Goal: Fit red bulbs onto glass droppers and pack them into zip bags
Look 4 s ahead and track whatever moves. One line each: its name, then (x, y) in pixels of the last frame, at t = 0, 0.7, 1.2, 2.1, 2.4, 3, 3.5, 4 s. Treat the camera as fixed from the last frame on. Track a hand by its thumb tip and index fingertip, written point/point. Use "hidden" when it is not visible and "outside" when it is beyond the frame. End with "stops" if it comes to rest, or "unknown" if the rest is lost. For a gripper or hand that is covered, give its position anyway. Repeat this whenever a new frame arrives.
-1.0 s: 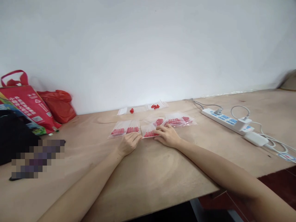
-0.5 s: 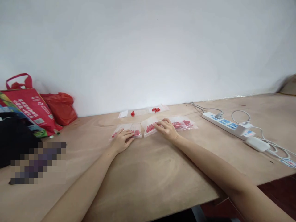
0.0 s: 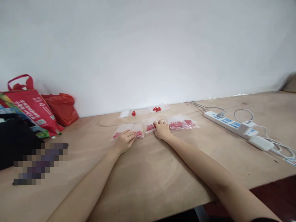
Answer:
zip bag of red-bulb droppers: (137, 131) (144, 146) (150, 147) (155, 137) (157, 132) stops
left hand: (135, 137)/(138, 138) (147, 153)/(151, 155) (158, 162)/(159, 152) (145, 145)/(157, 140) (151, 140)/(157, 135) (154, 141)/(155, 140) (154, 141)/(155, 140) (155, 143)/(156, 143)
right hand: (157, 129)/(155, 125) (160, 153)/(157, 140) (164, 151)/(165, 154) (168, 145)/(165, 150) (167, 137)/(166, 139) (161, 141)/(160, 139) (161, 140)/(158, 141) (160, 140)/(158, 141)

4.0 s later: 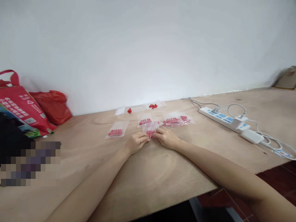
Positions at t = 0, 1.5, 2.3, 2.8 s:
left hand: (150, 140)/(151, 140) (152, 136)/(153, 137) (154, 137)/(156, 136) (152, 136)/(153, 137)

